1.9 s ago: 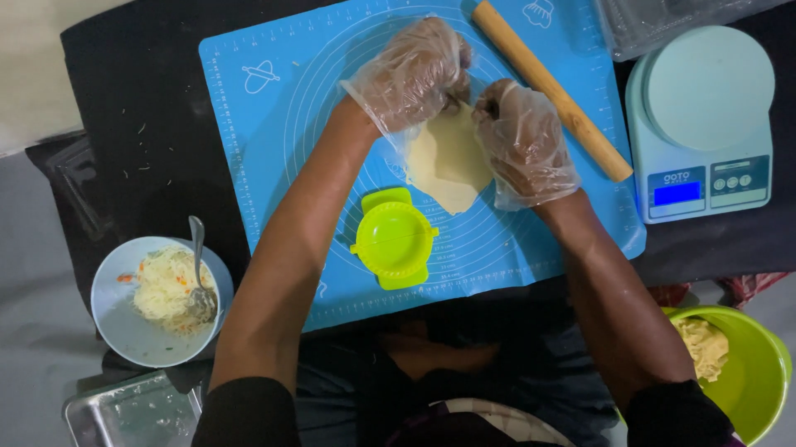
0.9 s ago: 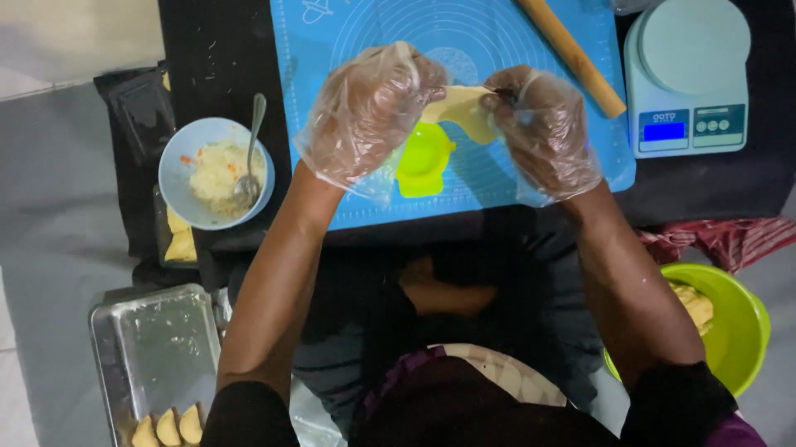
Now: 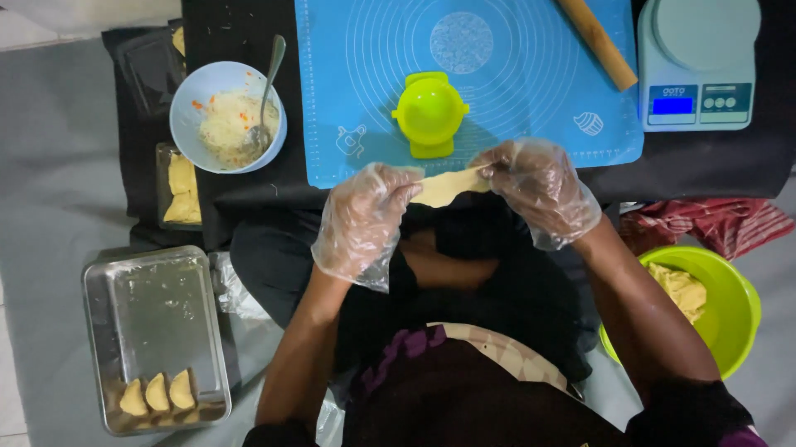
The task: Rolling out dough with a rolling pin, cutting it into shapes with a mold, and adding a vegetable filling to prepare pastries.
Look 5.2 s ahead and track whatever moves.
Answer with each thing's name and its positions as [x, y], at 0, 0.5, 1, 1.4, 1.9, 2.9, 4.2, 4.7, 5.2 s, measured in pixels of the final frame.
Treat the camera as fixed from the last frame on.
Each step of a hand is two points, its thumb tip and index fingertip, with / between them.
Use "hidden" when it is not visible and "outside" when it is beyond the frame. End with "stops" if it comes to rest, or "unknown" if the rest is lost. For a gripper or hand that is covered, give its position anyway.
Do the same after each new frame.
small piece of pale dough: [448, 186] [438, 139] [433, 118] [430, 117] [430, 114] [436, 124] [469, 32] [469, 32] [467, 49]
lime green pastry mold: [430, 114] [430, 114] [430, 114] [430, 114] [430, 114] [430, 114] [430, 114] [346, 79] [349, 89]
left hand: [416, 183]/[420, 178] [403, 128]/[400, 121] [397, 107]/[391, 99] [396, 100]/[391, 93] [394, 97]/[390, 92] [412, 130]/[414, 121] [446, 43]/outside [401, 91]/[374, 30] [447, 15]/[446, 17]
right hand: [488, 163]/[478, 153] [470, 123]/[464, 115] [458, 88]/[452, 89] [457, 93]/[450, 89] [459, 100]/[453, 92] [464, 103]/[457, 101] [522, 16]/outside [562, 45]/[581, 24] [475, 51]/[498, 11]

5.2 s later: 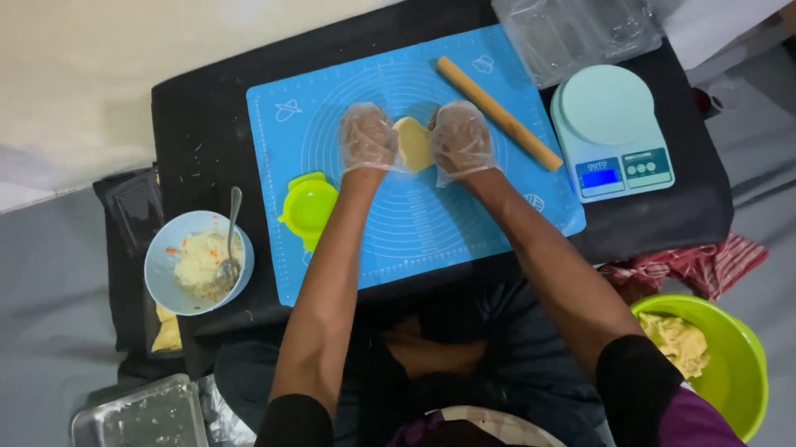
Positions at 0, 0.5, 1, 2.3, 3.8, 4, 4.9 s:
small piece of pale dough: [414, 143] [435, 153] [461, 271] [442, 226] [404, 204] [407, 207] [411, 197]
left hand: [388, 122]/[388, 124] [428, 176]/[424, 176] [463, 264]/[458, 233] [450, 217]/[438, 215] [424, 208]/[417, 202] [414, 197]/[410, 199] [413, 192]/[412, 203]
right hand: [424, 141]/[436, 106] [430, 139]/[429, 140] [464, 259]/[457, 244] [445, 249]/[445, 233] [404, 198]/[419, 201] [400, 240]/[407, 230] [404, 198]/[409, 189]

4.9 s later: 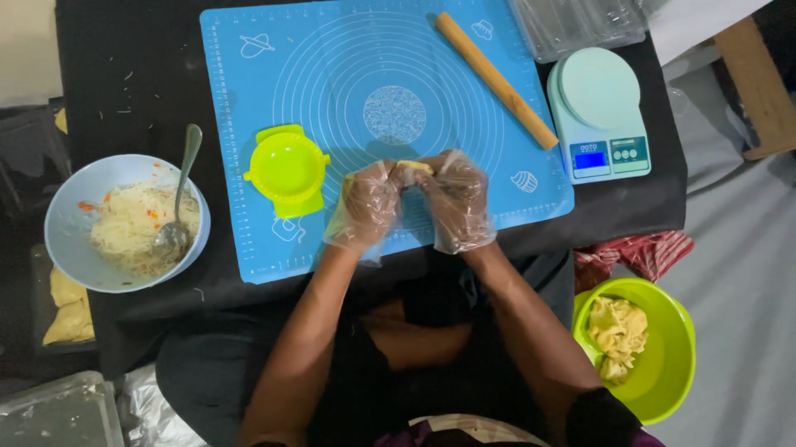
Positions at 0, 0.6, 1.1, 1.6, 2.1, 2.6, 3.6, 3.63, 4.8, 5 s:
left hand: [416, 163]/[413, 176] [399, 179]/[400, 180] [425, 177]/[414, 151] [429, 172]/[423, 154] [431, 173]/[424, 150] [427, 181]/[421, 157] [419, 168]/[410, 162] [419, 168]/[411, 162] [409, 171]/[410, 138] [410, 175]/[404, 130]
right hand: [405, 171]/[410, 160] [417, 175]/[415, 166] [418, 162]/[417, 159] [398, 174]/[400, 155] [398, 175]/[402, 157] [409, 160]/[409, 158] [404, 172]/[416, 167] [405, 171]/[415, 168] [415, 148]/[406, 150] [440, 143]/[418, 141]

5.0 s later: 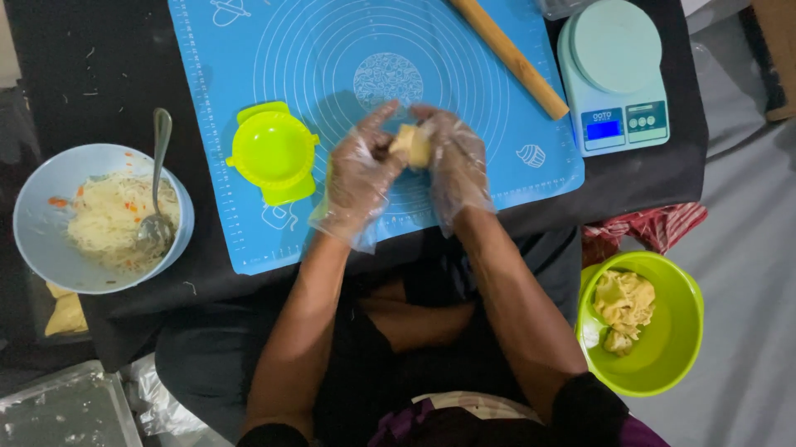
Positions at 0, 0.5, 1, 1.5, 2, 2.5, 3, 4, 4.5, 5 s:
small piece of pale dough: [412, 145] [413, 133] [413, 145] [405, 139] [408, 144] [411, 136] [403, 136] [389, 97] stops
left hand: [406, 154]/[398, 104] [415, 138]/[406, 128] [412, 148]/[407, 144] [403, 141]/[397, 138] [400, 137]/[395, 135] [407, 136]/[400, 134] [389, 131]/[385, 132] [365, 120]/[353, 99] [344, 120]/[333, 96] [330, 123]/[316, 99]
right hand: [438, 119]/[414, 116] [408, 142]/[411, 122] [413, 123]/[407, 129] [408, 115]/[409, 119] [421, 118]/[417, 127] [413, 112]/[414, 130] [421, 122]/[407, 121] [414, 101]/[415, 95] outside [411, 3]/outside

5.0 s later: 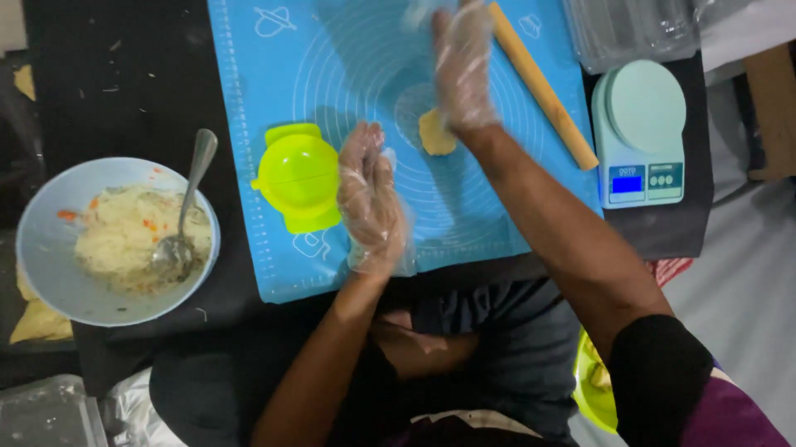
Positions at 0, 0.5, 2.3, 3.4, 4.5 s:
left hand: [380, 155]/[364, 125] [383, 165]/[365, 135] [388, 150]/[369, 120] [390, 150]/[374, 120] [427, 198]/[438, 160]
right hand: [461, 34]/[446, 29] [408, 34]/outside [374, 83]/[419, 1] [503, 38]/[465, 28] [431, 54]/[442, 45]

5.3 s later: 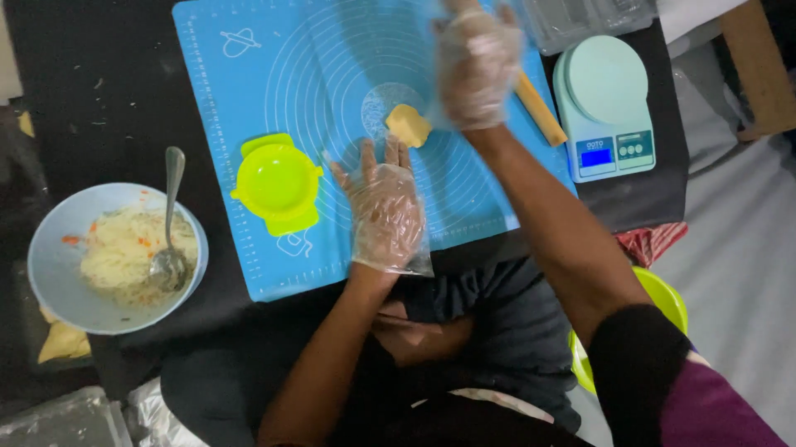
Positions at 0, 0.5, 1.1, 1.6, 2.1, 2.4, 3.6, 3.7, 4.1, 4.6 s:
wooden rolling pin: [514, 75] [480, 112] [406, 135] [408, 142] [411, 141] [413, 144] [415, 146] [415, 146] [413, 148] [420, 146]
left hand: [411, 193]/[402, 143] [400, 136]/[366, 102] [402, 57]/[389, 14] [409, 49]/[397, 2] [433, 48]/outside [439, 39]/outside [443, 33]/[404, 15] [437, 37]/[397, 15] [424, 48]/[396, 0] [427, 51]/[407, 6]
right hand: [447, 29]/[476, 54] [487, 113]/[508, 121] [434, 159]/[443, 159] [441, 178]/[449, 167] [444, 183]/[445, 163] [448, 196]/[442, 171] [438, 159]/[430, 184] [439, 160]/[431, 184] [442, 162]/[435, 179] [432, 162]/[424, 173]

